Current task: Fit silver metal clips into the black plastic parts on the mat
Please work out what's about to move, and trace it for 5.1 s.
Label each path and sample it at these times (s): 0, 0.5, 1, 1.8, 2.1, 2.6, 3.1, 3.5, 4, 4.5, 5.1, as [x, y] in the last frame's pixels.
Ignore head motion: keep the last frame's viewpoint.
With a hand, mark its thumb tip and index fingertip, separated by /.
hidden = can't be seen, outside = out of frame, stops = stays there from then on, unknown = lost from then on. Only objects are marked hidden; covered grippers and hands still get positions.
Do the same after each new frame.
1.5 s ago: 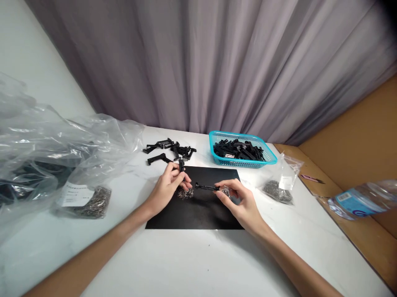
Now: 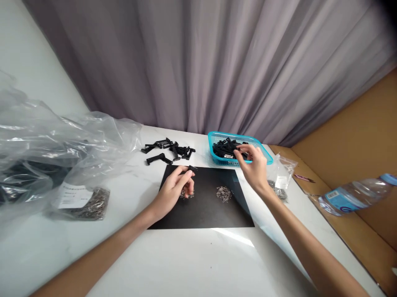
black plastic part: [238, 152] [226, 145] hidden hidden hidden hidden hidden hidden hidden hidden hidden
black plastic part: [189, 172] [179, 176] [168, 162] [174, 166] [191, 176] [203, 193] [203, 192] [202, 190] [203, 192] [205, 193] [206, 198]
small thin metal tool: hidden hidden hidden [207, 199] hidden hidden hidden hidden hidden hidden [221, 214]
tiny silver metal clip: hidden hidden [182, 188] [194, 188] [210, 186] [210, 193] [206, 197] [207, 193] [205, 199] [205, 202] [205, 211]
left hand: [194, 171]/[192, 177] [186, 168]/[183, 171] [172, 160]/[170, 154] [186, 177]/[179, 154] [201, 190]/[196, 167] [209, 208]/[207, 179] [210, 209]/[207, 177] [209, 209]/[203, 176] [209, 207]/[204, 180] [211, 211]/[209, 179] [210, 213]/[213, 184]
right hand: [237, 151]/[237, 149] [222, 141]/[223, 142] [187, 190]/[181, 188] [197, 190]/[196, 191] [212, 189]/[211, 190] [212, 194]/[213, 195] [209, 197]/[209, 198] [210, 194]/[209, 196] [208, 198]/[208, 202] [209, 202]/[207, 206] [212, 212]/[208, 219]

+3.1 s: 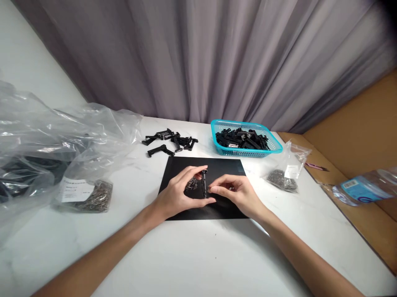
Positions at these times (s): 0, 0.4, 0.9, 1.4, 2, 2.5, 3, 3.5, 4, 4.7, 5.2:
black plastic part: [204, 184] [203, 182] [203, 184] [204, 186] [206, 191] [205, 198] [205, 184] [203, 183] [203, 185] [203, 185] [199, 178]
small thin metal tool: hidden hidden hidden hidden [225, 206] [225, 202] [225, 186] [221, 187] [216, 192] [230, 183] hidden
tiny silver metal clip: [208, 189] [209, 185] [207, 191] [207, 194] [207, 203] hidden hidden hidden hidden hidden hidden
left hand: [213, 200]/[209, 168] [212, 201]/[204, 167] [211, 199]/[206, 171] [214, 203]/[211, 170] [213, 205]/[215, 176] [213, 208]/[217, 184] [212, 205]/[206, 172] [209, 197]/[207, 171] [204, 196]/[206, 172] [209, 198]/[206, 173] [208, 189]/[200, 166]
right hand: [211, 189]/[211, 190] [212, 186]/[212, 187] [210, 190]/[210, 194] [211, 194]/[210, 198] [214, 205]/[211, 211] [207, 207]/[210, 211] [220, 180]/[216, 190] [224, 183]/[222, 188] [217, 190]/[215, 196] [232, 177]/[224, 187] [227, 197]/[215, 190]

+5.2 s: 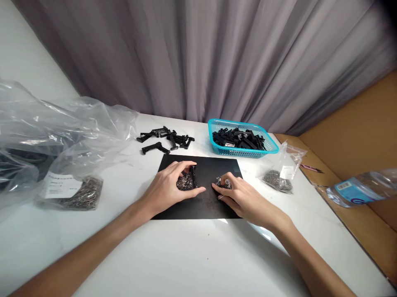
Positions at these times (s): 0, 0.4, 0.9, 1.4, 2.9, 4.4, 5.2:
black plastic part: [194, 177] [195, 178] [198, 181] [199, 182] [205, 189] [205, 190] [202, 186]
tiny silver metal clip: hidden hidden [223, 181] [224, 183] [215, 182] hidden hidden
left hand: [202, 188]/[195, 165] [204, 191]/[198, 167] [205, 194]/[200, 170] [205, 196]/[202, 171] [212, 206]/[207, 177] [210, 206]/[208, 177] [208, 203]/[206, 174]
right hand: [222, 197]/[210, 189] [219, 197]/[212, 184] [229, 182]/[224, 184] [227, 184]/[225, 187] [219, 183]/[218, 184] [233, 156]/[232, 157] [231, 144]/[232, 146]

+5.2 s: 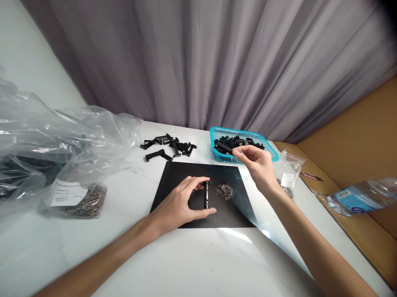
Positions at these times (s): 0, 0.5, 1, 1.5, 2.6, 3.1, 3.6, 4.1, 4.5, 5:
black plastic part: [207, 194] [207, 193] [204, 188] [204, 188] [203, 186] [203, 187] [203, 188] [208, 196] [211, 197] [211, 199]
black plastic part: [224, 148] [220, 158] [218, 168] [219, 167] [214, 175] [230, 145] stops
small thin metal tool: hidden hidden hidden hidden hidden hidden hidden [235, 191] [239, 193] [233, 200]
left hand: [213, 211]/[210, 182] [212, 209]/[210, 179] [213, 203]/[204, 172] [211, 201]/[204, 173] [211, 199]/[204, 172] [210, 201]/[205, 173] [210, 201]/[206, 175] [215, 213]/[209, 183] [218, 216]/[212, 184] [218, 217]/[211, 184]
right hand: [234, 152]/[235, 154] [234, 163]/[232, 163] [231, 171]/[232, 172] [231, 169]/[232, 173] [217, 180]/[214, 183] [229, 146]/[225, 147] [233, 140]/[230, 142] [217, 183]/[216, 185] [218, 185]/[215, 185] [216, 185]/[212, 185]

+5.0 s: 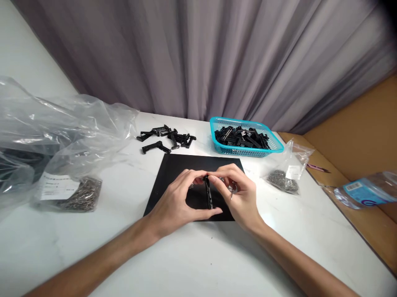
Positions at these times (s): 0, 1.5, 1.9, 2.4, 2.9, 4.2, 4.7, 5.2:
black plastic part: [208, 192] [208, 195] [208, 194] [208, 193] [208, 192] [207, 190] [208, 190] [202, 180]
small thin metal tool: [232, 193] [227, 203] [223, 204] [228, 198] [225, 199] [229, 169] [221, 174] [222, 173]
left hand: [216, 210]/[209, 176] [219, 212]/[211, 178] [216, 209]/[209, 179] [217, 211]/[209, 178] [217, 210]/[209, 177] [217, 208]/[210, 180] [219, 208]/[210, 183] [214, 193]/[204, 168]
right hand: [213, 178]/[209, 177] [216, 182]/[209, 181] [215, 182]/[206, 183] [214, 180]/[208, 179] [214, 179]/[212, 179] [230, 162]/[223, 174] [222, 169]/[217, 174] [224, 168]/[220, 173]

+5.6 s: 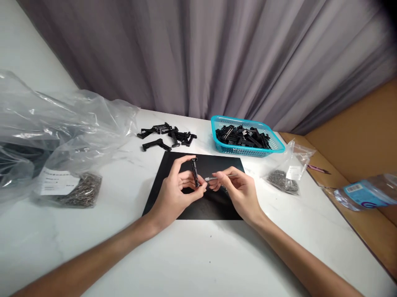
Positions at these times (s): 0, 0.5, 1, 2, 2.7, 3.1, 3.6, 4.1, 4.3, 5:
black plastic part: [195, 173] [204, 181] [203, 181] [210, 188] [210, 191] [209, 191] [208, 190] [210, 189] [210, 189] [211, 193]
small thin metal tool: [216, 178] [232, 175] [223, 182] [232, 187] [227, 201] [222, 203] [225, 202] [227, 198] [224, 200] [223, 199]
left hand: [207, 186]/[196, 160] [215, 194]/[206, 169] [216, 192]/[206, 171] [220, 206]/[215, 175] [220, 209]/[213, 176] [217, 209]/[213, 178] [218, 207]/[212, 175] [220, 207]/[212, 176] [220, 205]/[213, 175] [218, 207]/[216, 181]
right hand: [218, 174]/[215, 180] [235, 163]/[217, 170] [224, 171]/[206, 175] [220, 175]/[218, 178] [217, 179]/[213, 179] [216, 181]/[210, 180] [218, 183]/[207, 178] [217, 178]/[213, 178] [219, 180]/[213, 179] [219, 178]/[218, 183]

